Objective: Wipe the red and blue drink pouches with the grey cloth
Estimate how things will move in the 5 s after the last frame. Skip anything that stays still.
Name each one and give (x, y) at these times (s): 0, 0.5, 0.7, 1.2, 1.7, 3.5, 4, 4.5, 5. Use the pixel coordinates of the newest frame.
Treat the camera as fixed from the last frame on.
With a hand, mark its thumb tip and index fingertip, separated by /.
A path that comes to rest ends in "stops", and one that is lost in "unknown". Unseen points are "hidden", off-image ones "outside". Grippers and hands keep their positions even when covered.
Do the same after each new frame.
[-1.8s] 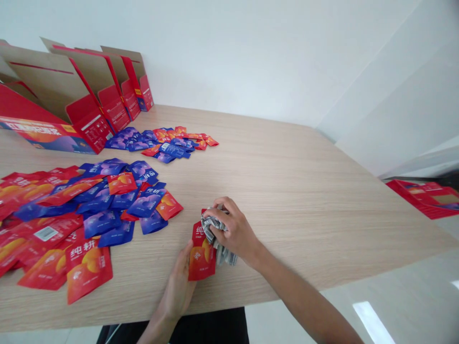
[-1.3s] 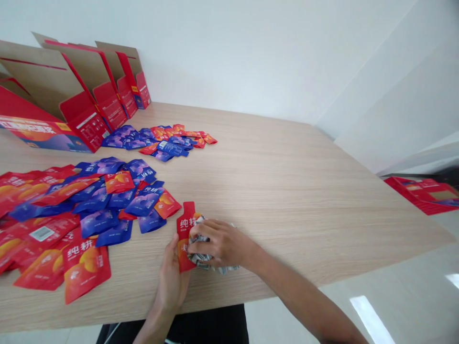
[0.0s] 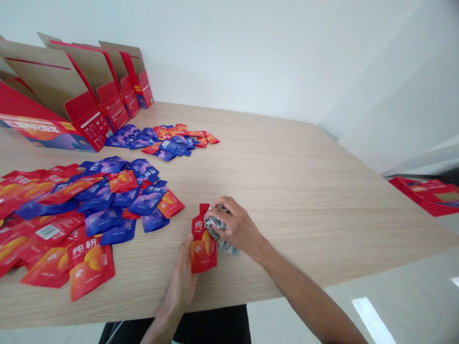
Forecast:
grey striped cloth: (220, 231) (208, 246) (221, 234) (204, 257) (226, 229) (222, 228) (223, 227) (223, 227) (215, 246)
red drink pouch: (203, 242) (197, 241) (206, 248) (195, 235) (205, 246) hidden hidden hidden hidden
red drink pouch: (151, 148) (151, 148) (151, 148) (151, 148) (151, 148) (155, 148) (153, 151) (152, 145) (186, 223)
left hand: (198, 233)/(202, 228) (191, 232)/(196, 234) (205, 236)/(207, 235) (188, 232)/(196, 230) (213, 243)/(211, 236) (160, 155)/(157, 148) (154, 156)/(152, 151) (151, 139)/(145, 142) (189, 239)/(187, 222)
right hand: (210, 220)/(206, 219) (198, 248)/(193, 244) (213, 219)/(208, 218) (194, 261)/(192, 266) (221, 211)/(214, 211) (216, 213)/(210, 210) (216, 213)/(211, 209) (218, 212)/(211, 209) (209, 234)/(201, 230)

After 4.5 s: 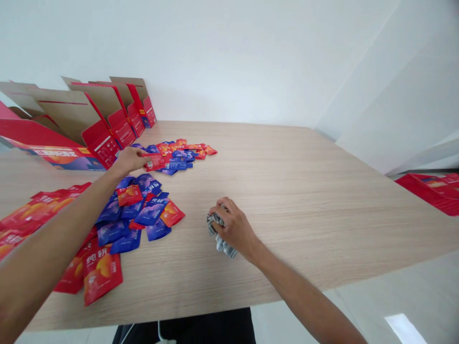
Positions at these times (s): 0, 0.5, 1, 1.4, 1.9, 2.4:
grey striped cloth: (220, 233) (211, 250) (209, 246) (201, 267) (208, 246) (200, 263)
red drink pouch: (155, 161) (185, 230) (190, 254) (189, 240) (201, 264) (188, 238)
left hand: (154, 157)/(149, 159) (187, 244)/(186, 229) (188, 248)/(193, 244) (179, 235)/(193, 240) (191, 245)/(202, 243) (178, 232)/(193, 234)
right hand: (215, 218)/(208, 216) (205, 239)/(198, 236) (206, 240)/(200, 237) (190, 275)/(186, 270) (196, 238)/(196, 234) (191, 265)/(186, 262)

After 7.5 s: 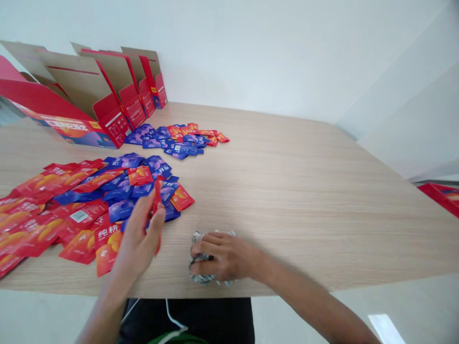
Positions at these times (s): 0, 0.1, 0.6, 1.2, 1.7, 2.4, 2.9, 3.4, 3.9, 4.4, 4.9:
grey striped cloth: (206, 261) (206, 256) (207, 249) (209, 245) (213, 239) (216, 235) (209, 245) (206, 248) (215, 236) (206, 248) (205, 249)
red drink pouch: hidden (130, 178) (120, 172) (116, 173) (112, 175) stops
blue drink pouch: hidden hidden (177, 151) (177, 151) (185, 148) (201, 222) (197, 238) (196, 243) (202, 247) (199, 245) (196, 243)
right hand: (195, 267)/(192, 270) (197, 262)/(192, 265) (201, 256)/(195, 255) (205, 250)/(198, 251) (204, 243)/(200, 245) (210, 238)/(207, 233) (197, 244)/(193, 233) (197, 255)/(192, 251) (204, 231)/(199, 228) (197, 251)/(193, 251) (197, 257)/(192, 258)

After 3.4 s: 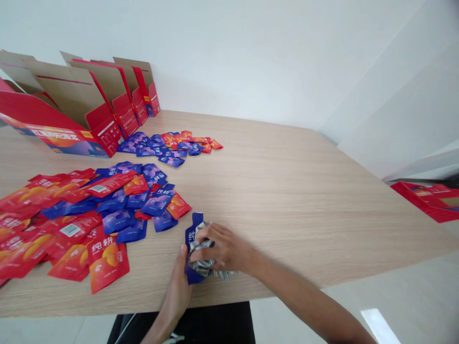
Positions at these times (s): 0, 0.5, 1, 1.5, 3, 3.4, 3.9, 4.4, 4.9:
grey striped cloth: (206, 255) (214, 242) (206, 255) (205, 256) (207, 255) (216, 246) (209, 256) (220, 241) (211, 256)
right hand: (197, 263)/(192, 259) (203, 238)/(199, 235) (197, 258)/(193, 259) (197, 265)/(192, 266) (202, 263)/(193, 260) (203, 241)/(199, 237) (206, 267)/(195, 266) (208, 232)/(202, 229) (206, 267)/(199, 264)

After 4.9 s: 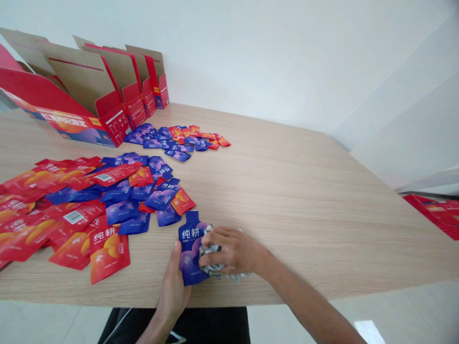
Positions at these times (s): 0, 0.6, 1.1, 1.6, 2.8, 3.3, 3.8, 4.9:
grey striped cloth: (214, 256) (221, 248) (226, 240) (222, 242) (225, 235) (229, 233) (234, 227) (211, 262)
blue drink pouch: (192, 249) (207, 256) (194, 256) hidden (125, 184) stops
blue drink pouch: (178, 155) (178, 155) (178, 155) (178, 155) (182, 154) (187, 159) (202, 176) (206, 237)
left hand: (183, 239)/(195, 236) (203, 249)/(200, 241) (200, 250)/(193, 232) unknown
right hand: (208, 266)/(201, 263) (208, 245)/(205, 241) (212, 232)/(211, 229) (214, 231)/(209, 230) (216, 225)/(212, 220) (221, 220)/(216, 216) (229, 211)/(222, 208) (203, 271)/(198, 268)

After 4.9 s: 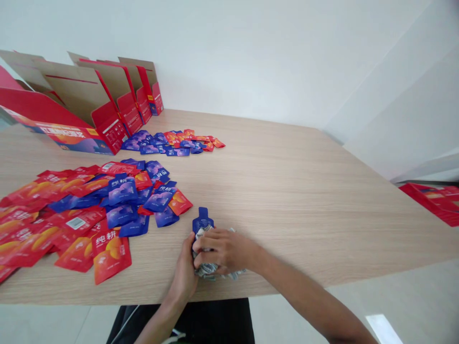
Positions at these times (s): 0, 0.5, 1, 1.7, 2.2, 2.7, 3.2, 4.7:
grey striped cloth: (209, 258) (220, 236) (212, 246) (211, 246) (216, 241) (219, 236) (212, 252) (229, 224)
blue drink pouch: (202, 234) (208, 247) (204, 247) (204, 247) (205, 246) (204, 245) (191, 236) (208, 238)
left hand: (194, 234)/(198, 236) (200, 235)/(207, 236) (201, 234)/(203, 236) (196, 235)/(202, 234) (199, 233)/(206, 232) (197, 234)/(204, 236) (184, 234)/(189, 234) (197, 230)/(205, 216)
right hand: (202, 266)/(196, 265) (209, 226)/(206, 221) (202, 246)/(198, 242) (203, 250)/(198, 247) (204, 242)/(202, 237) (208, 230)/(206, 226) (207, 261)/(200, 260) (223, 216)/(220, 213)

